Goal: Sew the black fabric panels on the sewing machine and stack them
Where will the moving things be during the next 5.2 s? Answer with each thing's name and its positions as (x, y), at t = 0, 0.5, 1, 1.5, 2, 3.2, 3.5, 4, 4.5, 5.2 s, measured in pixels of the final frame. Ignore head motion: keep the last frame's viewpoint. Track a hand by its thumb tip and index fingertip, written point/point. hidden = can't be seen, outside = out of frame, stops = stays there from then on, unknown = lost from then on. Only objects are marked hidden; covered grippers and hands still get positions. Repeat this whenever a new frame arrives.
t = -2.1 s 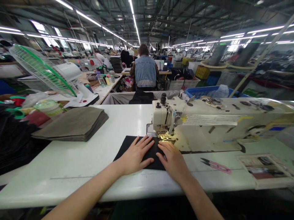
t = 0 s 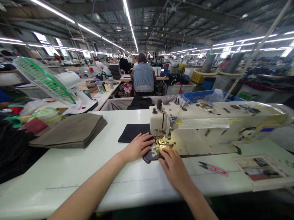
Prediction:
black and olive fabric panel: (137, 134) (135, 137) (137, 147) (139, 162) (140, 156) (139, 142) (138, 134) (137, 133) (137, 134) hidden
left hand: (150, 148)/(156, 142) (143, 145)/(145, 138) (126, 149)/(135, 134) (150, 164)/(153, 153) (154, 161)/(158, 147) (150, 161)/(159, 154) (150, 147)/(156, 143) (150, 146)/(156, 141) (149, 145)/(155, 140) (118, 136)/(121, 134)
right hand: (162, 158)/(159, 152) (164, 159)/(161, 156) (164, 158)/(162, 156) (159, 162)/(154, 155) (161, 157)/(156, 151) (161, 157)/(158, 154) (160, 149)/(158, 148) (161, 157)/(158, 150) (162, 157)/(158, 151) (161, 164)/(161, 156)

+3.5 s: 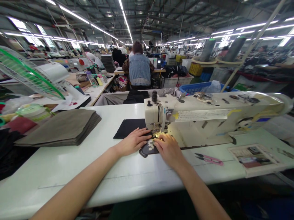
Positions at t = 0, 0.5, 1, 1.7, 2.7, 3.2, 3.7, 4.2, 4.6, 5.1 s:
black and olive fabric panel: (60, 125) (60, 125) (60, 125) (60, 125) (52, 129) (50, 130) (39, 131) (136, 175) (133, 160) (135, 156)
left hand: (146, 142)/(152, 137) (146, 140)/(152, 135) (145, 140)/(151, 134) (112, 132)/(115, 130) (85, 132)/(83, 129) (84, 132)/(83, 129) (78, 128)/(80, 130) outside (116, 136)/(122, 150) (119, 151)/(117, 156)
right hand: (156, 143)/(154, 142) (157, 151)/(154, 144) (158, 150)/(154, 145) (157, 157)/(157, 149) (157, 158)/(157, 150) (156, 159)/(157, 149) (157, 156)/(156, 149) (169, 190)/(153, 181) (154, 154)/(159, 157) (153, 151)/(154, 148)

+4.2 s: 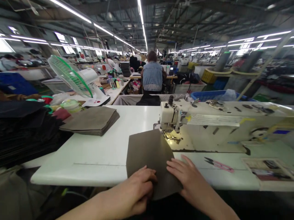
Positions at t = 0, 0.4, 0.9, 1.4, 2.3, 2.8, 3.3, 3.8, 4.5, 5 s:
black and olive fabric panel: (152, 162) (149, 149) (150, 147) (151, 153) (150, 153) (149, 155) (149, 155) (149, 155) (148, 147) (148, 145)
left hand: (144, 202)/(154, 208) (135, 129)/(138, 142) (135, 143)/(133, 147) (137, 146)/(134, 150) (135, 143)/(133, 148) (133, 144)/(133, 148) (134, 144)/(132, 148) (145, 154)/(147, 146) (162, 154)/(164, 140) (162, 153)/(165, 139)
right hand: (178, 183)/(164, 173) (165, 150)/(170, 154) (165, 147)/(165, 146) (167, 152)/(164, 150) (167, 153)/(164, 153) (167, 152)/(164, 153) (167, 153)/(164, 154) (154, 153)/(153, 145) (168, 152)/(164, 145) (167, 150)/(164, 143)

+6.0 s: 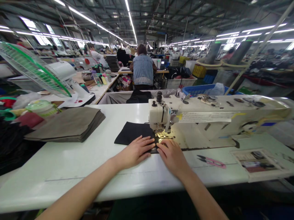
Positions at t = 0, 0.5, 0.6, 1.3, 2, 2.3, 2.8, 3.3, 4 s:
black and olive fabric panel: (136, 134) (135, 127) (135, 127) (132, 130) (136, 147) (135, 150) (139, 155) (138, 151) (137, 146)
left hand: (150, 155)/(157, 147) (150, 141)/(155, 136) (150, 142)/(155, 135) (141, 140)/(146, 131) (128, 155)/(138, 147) (138, 161)/(142, 143) (153, 157)/(157, 144) (153, 153)/(156, 141) (149, 170)/(159, 160)
right hand: (159, 149)/(156, 145) (160, 146)/(157, 143) (160, 148)/(158, 144) (164, 154)/(161, 150) (162, 149)/(157, 147) (132, 158)/(137, 142) (158, 159)/(155, 148) (158, 155)/(155, 145) (163, 167)/(157, 159)

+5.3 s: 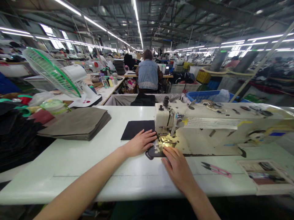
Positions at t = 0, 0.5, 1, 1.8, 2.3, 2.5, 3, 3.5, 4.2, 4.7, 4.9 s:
black and olive fabric panel: (140, 130) (136, 109) hidden hidden hidden hidden hidden hidden hidden hidden hidden
black and olive fabric panel: (76, 122) (76, 122) (72, 124) (71, 123) (71, 126) (142, 163) (144, 162) (148, 169) (146, 165) stops
left hand: (153, 144)/(158, 139) (141, 140)/(140, 129) (97, 128)/(94, 125) (94, 125)/(92, 124) (110, 137)/(109, 138) (144, 195)/(147, 198) (132, 144)/(135, 151) unknown
right hand: (164, 158)/(161, 151) (163, 161)/(161, 153) (162, 166)/(162, 154) (162, 165)/(162, 154) (163, 165)/(161, 153) (159, 191)/(152, 170) (162, 156)/(163, 155) (168, 160)/(168, 155) (163, 157)/(160, 156) stops

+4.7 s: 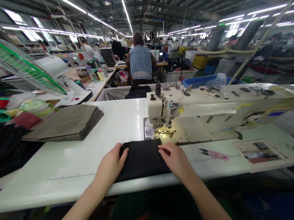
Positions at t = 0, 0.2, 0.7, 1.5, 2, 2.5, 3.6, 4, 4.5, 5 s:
black and olive fabric panel: (142, 159) (142, 159) (142, 159) (143, 162) (140, 162) (137, 149) (136, 145) (135, 133) (134, 124) (134, 123)
left hand: (126, 149)/(124, 150) (126, 149)/(123, 151) (127, 148)/(124, 151) (122, 149)/(123, 148) (144, 163)/(141, 146) (155, 155)/(156, 138) (152, 171)/(163, 160) (152, 156)/(159, 147) (151, 138)/(156, 133) (150, 136)/(150, 125)
right hand: (161, 150)/(157, 149) (161, 150)/(157, 149) (161, 150)/(158, 150) (161, 151)/(156, 149) (153, 160)/(148, 148) (159, 150)/(155, 142) (165, 166)/(159, 157) (161, 148)/(158, 146) (159, 140)/(157, 136) (163, 150)/(161, 143)

